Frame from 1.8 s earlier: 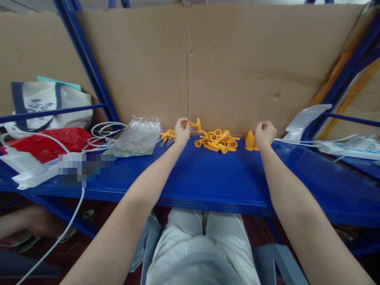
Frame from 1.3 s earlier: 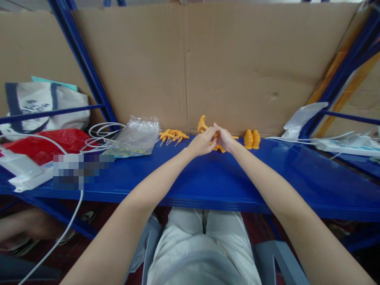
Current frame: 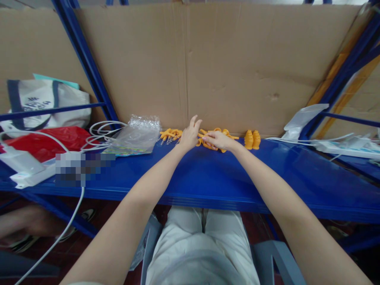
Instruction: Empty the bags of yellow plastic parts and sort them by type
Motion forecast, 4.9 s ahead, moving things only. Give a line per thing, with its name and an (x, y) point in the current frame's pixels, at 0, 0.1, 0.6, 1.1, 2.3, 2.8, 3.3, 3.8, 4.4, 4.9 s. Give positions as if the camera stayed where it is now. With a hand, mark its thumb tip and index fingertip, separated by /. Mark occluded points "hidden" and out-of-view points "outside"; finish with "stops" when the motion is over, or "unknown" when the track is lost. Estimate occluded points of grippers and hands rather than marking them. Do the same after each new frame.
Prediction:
yellow T-handle corkscrew: (198, 135) (198, 134) (203, 138) (203, 139) (203, 138) (203, 139) (202, 138) (202, 141) (199, 145) (198, 143)
yellow plastic corkscrew sleeve: (207, 138) (207, 138) (209, 142) (209, 141) (209, 141) (208, 142) (209, 143) (209, 144) (207, 147) (206, 144)
left hand: (196, 133)/(202, 120) (196, 134)/(202, 121) (206, 132)/(214, 118) (200, 139)/(208, 130) (202, 133)/(211, 126) (198, 143)/(206, 139) (197, 137)/(207, 135) (199, 142)/(206, 139) (196, 149)/(203, 145) (197, 145)/(203, 145)
right hand: (198, 138)/(207, 143) (198, 138)/(207, 144) (203, 151)/(210, 148) (202, 142)/(202, 140) (208, 141)/(207, 140) (211, 140)/(210, 141) (205, 148)/(207, 153) (210, 143)/(210, 143) (204, 149)/(208, 145) (204, 146)/(207, 143)

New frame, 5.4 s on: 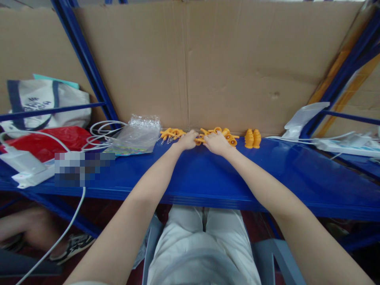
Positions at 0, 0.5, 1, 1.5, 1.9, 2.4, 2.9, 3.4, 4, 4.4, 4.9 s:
yellow plastic corkscrew sleeve: (204, 140) (223, 135) (239, 132) (244, 137) stops
left hand: (197, 142)/(200, 139) (195, 144)/(199, 140) (188, 145)/(194, 142) (189, 146)/(194, 142) (189, 146)/(194, 142) (193, 140)/(194, 139) (198, 140)/(196, 137) (197, 136)/(195, 135) (197, 134)/(195, 129) (198, 132)/(199, 128) (202, 133)/(206, 133)
right hand: (204, 143)/(205, 139) (208, 138)/(205, 136) (235, 131)/(236, 130) (245, 133)/(245, 131) (245, 139)/(243, 139) (243, 137)/(239, 136) (245, 140)/(240, 139) (244, 140)/(240, 136) (244, 141)/(242, 137) (223, 128)/(221, 132) (199, 133)/(205, 139)

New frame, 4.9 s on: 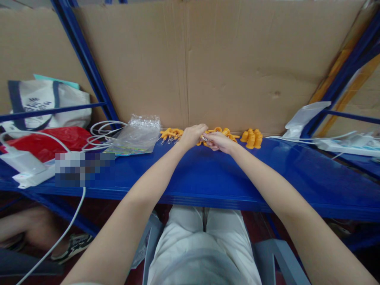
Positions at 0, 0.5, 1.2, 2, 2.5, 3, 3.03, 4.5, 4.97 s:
yellow T-handle corkscrew: (200, 136) (203, 136) (214, 124) (211, 117) (182, 128) (189, 133) (189, 134) (192, 136) (193, 136)
left hand: (202, 133)/(206, 133) (203, 134)/(210, 130) (203, 132)/(210, 125) (199, 129)/(198, 133) (178, 134)/(179, 136) (181, 134)/(179, 139) (181, 135)/(179, 139) (185, 138)/(186, 140) (187, 139)/(189, 141)
right hand: (199, 133)/(205, 139) (202, 136)/(206, 139) (208, 127)/(212, 132) (214, 130)/(214, 132) (230, 131)/(228, 132) (225, 137)/(223, 140) stops

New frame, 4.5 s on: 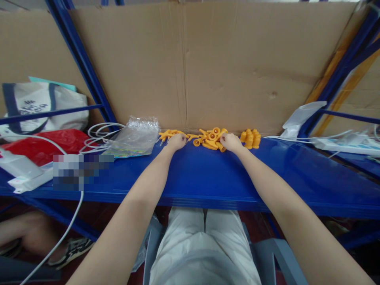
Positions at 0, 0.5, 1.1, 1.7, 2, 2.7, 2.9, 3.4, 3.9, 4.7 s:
yellow T-handle corkscrew: hidden (202, 132) (202, 132) (199, 133) (201, 126) (201, 128) (199, 128) (199, 132) (200, 129) (202, 114)
yellow plastic corkscrew sleeve: (197, 142) (197, 142) (197, 142) (195, 136) (191, 130) (194, 129) (196, 134) (199, 138) (197, 136) (209, 129)
left hand: (183, 139)/(185, 141) (186, 140)/(187, 142) (190, 138)/(191, 138) (190, 134)/(192, 135) (187, 130)/(190, 130) (190, 130)/(192, 130) (192, 132)/(194, 133) (194, 139)/(197, 134) (192, 135)/(196, 132) (207, 135)/(215, 124)
right hand: (222, 138)/(222, 140) (222, 138)/(222, 141) (222, 138)/(222, 140) (222, 137)/(221, 140) (222, 138)/(221, 140) (221, 138)/(221, 140) (220, 138)/(220, 140) (220, 138)/(220, 141) (220, 138)/(219, 140) (208, 123)/(204, 119)

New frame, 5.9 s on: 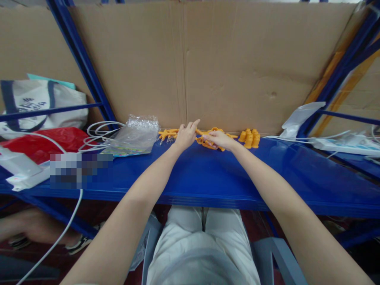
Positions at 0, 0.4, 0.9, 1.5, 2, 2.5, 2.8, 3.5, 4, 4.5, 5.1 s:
yellow T-handle corkscrew: (195, 131) (198, 133) (202, 136) (202, 139) (203, 138) (201, 142) (196, 147) (188, 144) (182, 141) stops
yellow plastic corkscrew sleeve: (206, 136) (207, 139) (210, 140) (209, 142) (210, 142) (209, 144) (207, 146) (202, 144) (206, 140) (237, 127) (245, 128)
left hand: (192, 131)/(198, 120) (197, 132)/(202, 123) (199, 137)/(206, 126) (202, 145)/(203, 138) (201, 140)/(206, 132) (201, 150)/(203, 144) (199, 153)/(198, 148) (193, 149)/(195, 142) (185, 146)/(182, 141) (188, 147)/(185, 142) (191, 148)/(187, 143)
right hand: (198, 135)/(208, 142) (200, 141)/(207, 145) (204, 146)/(208, 148) (211, 142)/(210, 142) (209, 142)/(210, 143) (211, 144)/(212, 143) (206, 148)/(209, 145) (201, 145)/(204, 144) (206, 141)/(208, 140) (235, 126)/(234, 128) (241, 127)/(243, 125)

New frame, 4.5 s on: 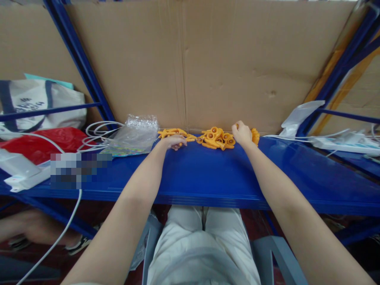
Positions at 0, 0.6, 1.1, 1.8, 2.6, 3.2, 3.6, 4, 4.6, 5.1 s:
yellow T-handle corkscrew: (183, 141) (183, 141) (180, 138) (177, 128) (184, 136) (186, 135) (185, 134) hidden hidden hidden
yellow plastic corkscrew sleeve: (237, 126) (245, 127) (243, 135) stops
yellow corkscrew with sleeve: hidden hidden hidden hidden hidden (201, 140) (201, 140) (201, 140) (200, 139) (200, 119)
left hand: (188, 147)/(185, 141) (191, 147)/(187, 142) (190, 138)/(186, 136) (178, 135)/(182, 128) (188, 138)/(187, 131) (187, 140)/(189, 140) (190, 141)/(191, 138) (198, 143)/(202, 139) (196, 138)/(199, 138) (197, 127)/(198, 125)
right hand: (235, 125)/(233, 127) (241, 126)/(242, 124) (238, 136)/(240, 131) (240, 138)/(241, 133) (240, 139)/(240, 134) (240, 139)/(241, 134) (240, 139)/(240, 134) (237, 135)/(236, 129) (222, 134)/(218, 128) (218, 127)/(213, 128)

